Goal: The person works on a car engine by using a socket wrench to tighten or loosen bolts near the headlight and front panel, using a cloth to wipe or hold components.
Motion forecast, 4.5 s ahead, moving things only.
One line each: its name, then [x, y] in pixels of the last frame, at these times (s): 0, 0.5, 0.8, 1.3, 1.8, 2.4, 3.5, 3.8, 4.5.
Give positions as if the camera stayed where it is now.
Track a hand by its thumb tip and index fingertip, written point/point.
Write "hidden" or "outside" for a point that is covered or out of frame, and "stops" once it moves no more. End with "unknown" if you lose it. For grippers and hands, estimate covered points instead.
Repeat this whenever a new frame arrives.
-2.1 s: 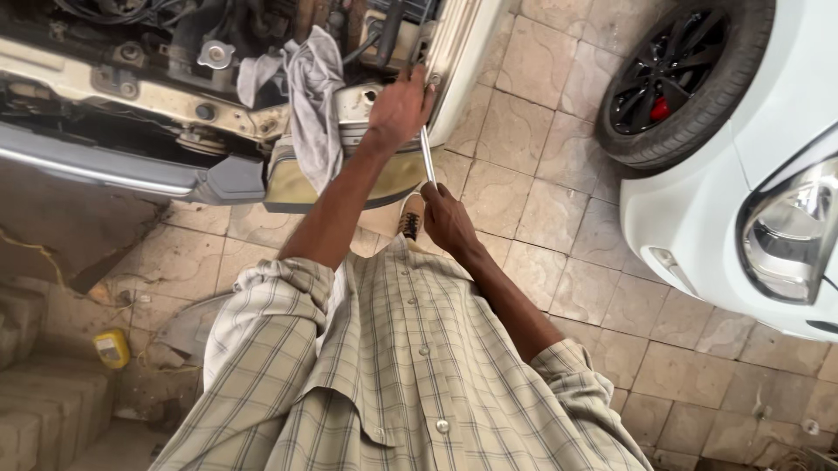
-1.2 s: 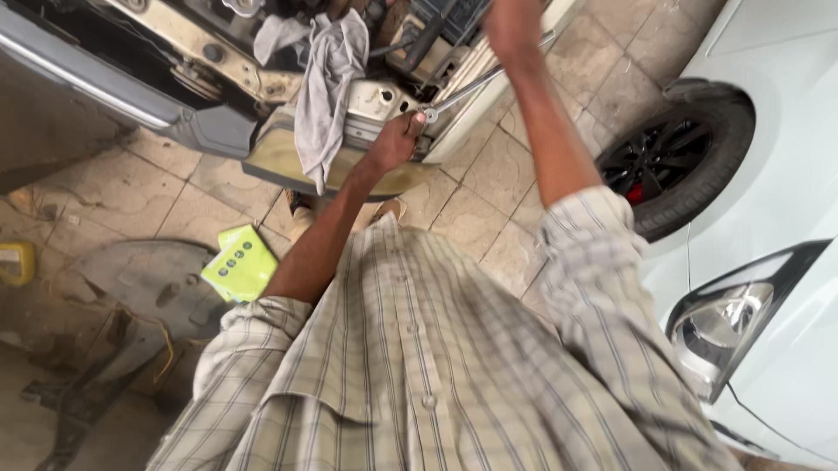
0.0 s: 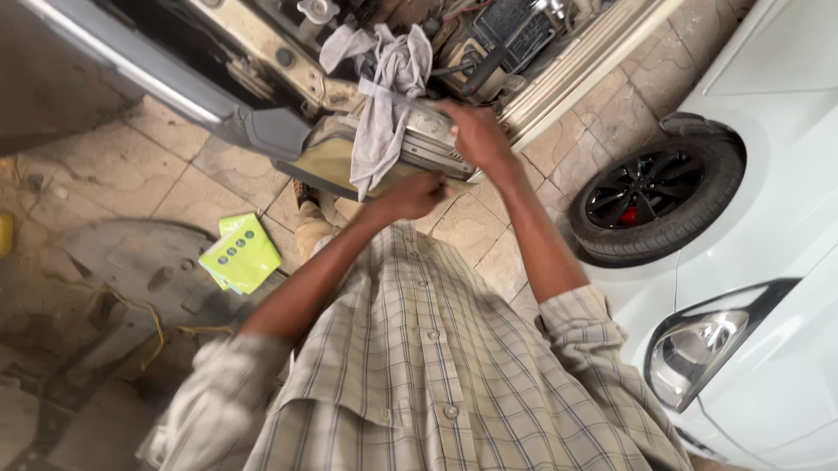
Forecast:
chrome sliding T-handle socket wrench: [422, 110] [451, 179] [484, 173] [504, 111] [517, 108] [445, 81] [497, 182] [530, 130] [488, 64]
left hand: [446, 192]/[442, 187] [427, 216]/[424, 198] [465, 258]/[460, 251] [464, 111]/[467, 79] [463, 139]/[458, 114] [460, 181]/[438, 148] [490, 253]/[480, 252] [480, 183]/[485, 163] [504, 172]/[492, 156]
right hand: [462, 134]/[439, 113] [453, 181]/[452, 165] [469, 204]/[469, 204] [531, 115]/[531, 106] [541, 89]/[579, 79] [432, 99]/[450, 62] [500, 207]/[501, 187] [548, 139]/[535, 127] [481, 84]/[491, 56]

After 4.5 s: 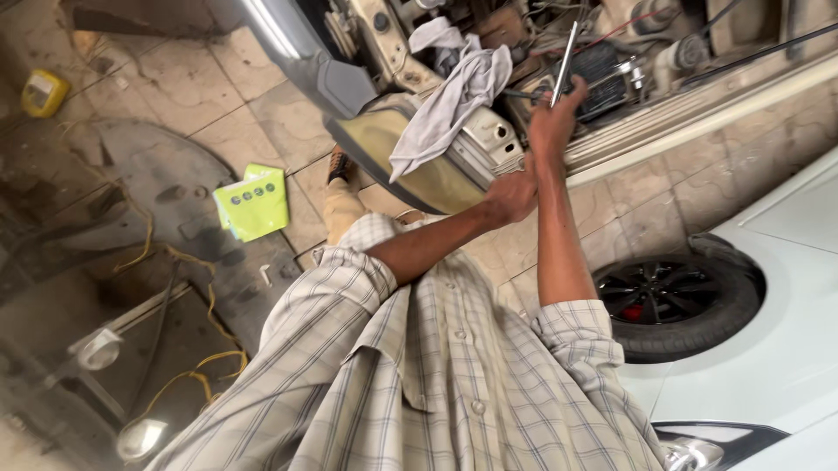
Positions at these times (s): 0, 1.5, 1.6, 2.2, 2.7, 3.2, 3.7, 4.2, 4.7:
chrome sliding T-handle socket wrench: [558, 89] [576, 166] [581, 159] [573, 136] [602, 162] [511, 240] [509, 226] [504, 242] [503, 242]
left hand: [535, 192]/[529, 175] [524, 252]/[522, 246] [514, 200]/[521, 199] [496, 150]/[495, 144] [507, 133]/[520, 118] [501, 139]/[510, 127] [503, 100]/[515, 91] [493, 126]/[505, 115] [509, 120]/[508, 109]
right hand: [545, 104]/[564, 82] [560, 168]/[550, 161] [567, 159]/[549, 148] [554, 145]/[536, 138] [596, 154]/[593, 165] [527, 222]/[523, 213] [532, 201]/[519, 196] [523, 218]/[513, 213] [518, 211]/[509, 209]

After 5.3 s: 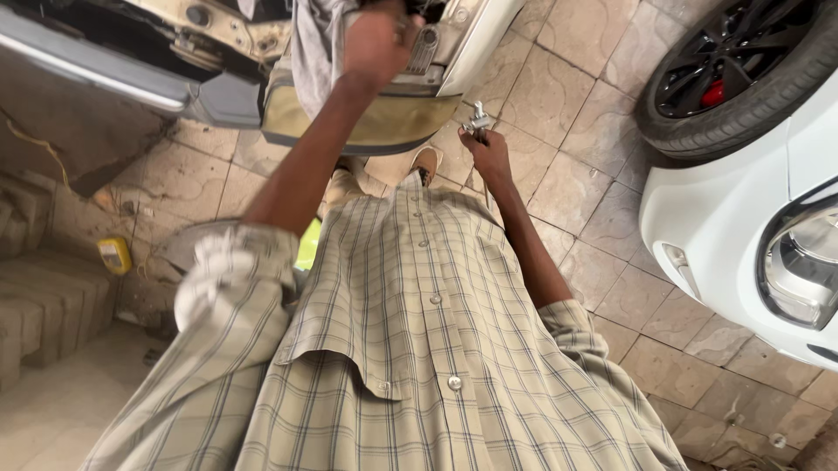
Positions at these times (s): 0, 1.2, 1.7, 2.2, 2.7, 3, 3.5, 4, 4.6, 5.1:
chrome sliding T-handle socket wrench: [483, 147] [460, 169] [445, 198] [373, 141] [390, 171] [463, 158] [499, 149] [484, 120] [495, 126] [481, 102]
grey cloth rag: [316, 50] [312, 38] [206, 39] [126, 40] outside stops
small metal socket: hidden hidden hidden hidden [312, 80] [436, 79] [467, 52] [463, 41] [481, 56] hidden
left hand: [414, 21]/[406, 19] [324, 96]/[304, 69] outside [124, 87]/[102, 70] [324, 70]/[334, 68] [435, 73]/[453, 74] [467, 37]/[468, 26] [470, 31]/[472, 49] [489, 41]/[484, 53] [461, 63]/[464, 55]
right hand: [462, 131]/[472, 148] [462, 143]/[465, 130] [446, 161]/[449, 160] [367, 96]/[380, 64] [390, 121]/[405, 93] [477, 117]/[493, 88] [517, 103]/[533, 74] [493, 71]/[520, 40] [500, 71]/[526, 51] [469, 84]/[490, 67]

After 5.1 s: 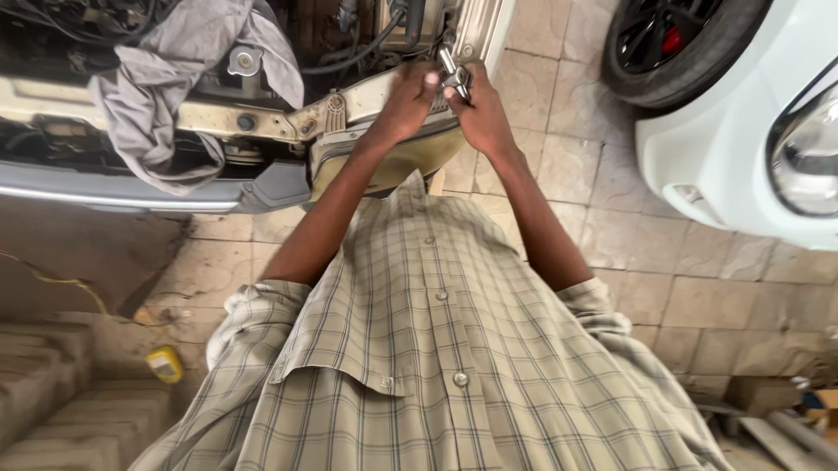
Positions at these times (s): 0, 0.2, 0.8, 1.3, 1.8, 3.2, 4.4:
chrome sliding T-handle socket wrench: [466, 99] [491, 119] [472, 118] [430, 66] hidden [463, 61] [385, 27]
left hand: [437, 71]/[437, 63] [410, 81]/[405, 77] [471, 145]/[482, 150] [410, 86]/[395, 78] unknown
right hand: [451, 86]/[464, 65] [474, 75]/[483, 63] [461, 72]/[477, 45] [495, 129]/[495, 115] [498, 145]/[489, 139] [515, 67]/[518, 52] [374, 15]/outside

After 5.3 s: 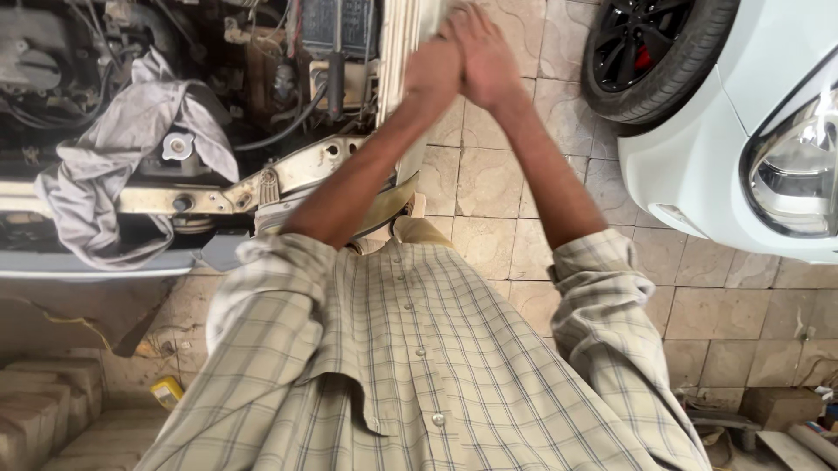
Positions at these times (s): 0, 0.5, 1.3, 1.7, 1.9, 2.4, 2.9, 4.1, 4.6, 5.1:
chrome sliding T-handle socket wrench: [392, 147] [412, 165] [326, 96] [349, 75] [358, 66] [377, 84] [373, 145] [243, 122] [315, 123] [385, 125]
left hand: [449, 59]/[442, 39] [441, 233]/[444, 221] [256, 64]/[250, 52] outside outside [432, 60]/[411, 53] [392, 178]/[415, 195] [200, 102]/[200, 105] [389, 18]/outside [435, 147]/[432, 112]
right hand: [456, 71]/[451, 26] [443, 235]/[440, 232] [325, 180]/[325, 170] [361, 91]/[366, 70] [401, 46]/[405, 32] [419, 63]/[411, 34] [419, 177]/[426, 175] [241, 136]/[242, 122] [355, 109]/[350, 90] [434, 69]/[432, 85]

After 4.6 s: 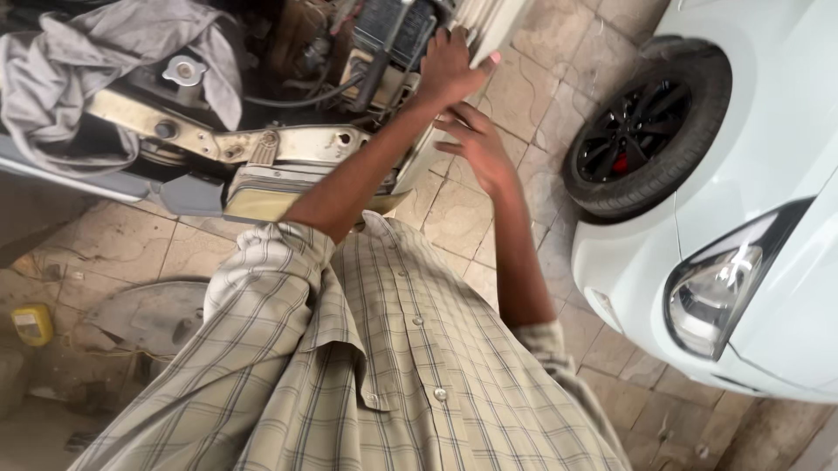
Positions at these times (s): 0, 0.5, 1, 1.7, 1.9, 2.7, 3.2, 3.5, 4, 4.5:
chrome sliding T-handle socket wrench: [394, 120] [455, 147] [422, 163] [375, 114] [370, 88] [398, 150] [385, 167] [368, 181] [346, 160] [337, 114]
left hand: [495, 62]/[459, 25] [496, 183]/[507, 154] [413, 211]/[413, 188] [312, 103]/[312, 112] [320, 26]/[324, 27] [452, 170]/[459, 140] [418, 248]/[416, 237] [338, 261]/[344, 245] [277, 173]/[279, 166] [316, 31]/[315, 15]
right hand: [449, 124]/[445, 106] [516, 118]/[504, 130] [424, 210]/[412, 220] [381, 165]/[375, 169] [453, 172]/[444, 171] [475, 108]/[461, 117] [423, 208]/[407, 229] [351, 219]/[341, 211] [289, 177]/[282, 182] [422, 216]/[408, 211]

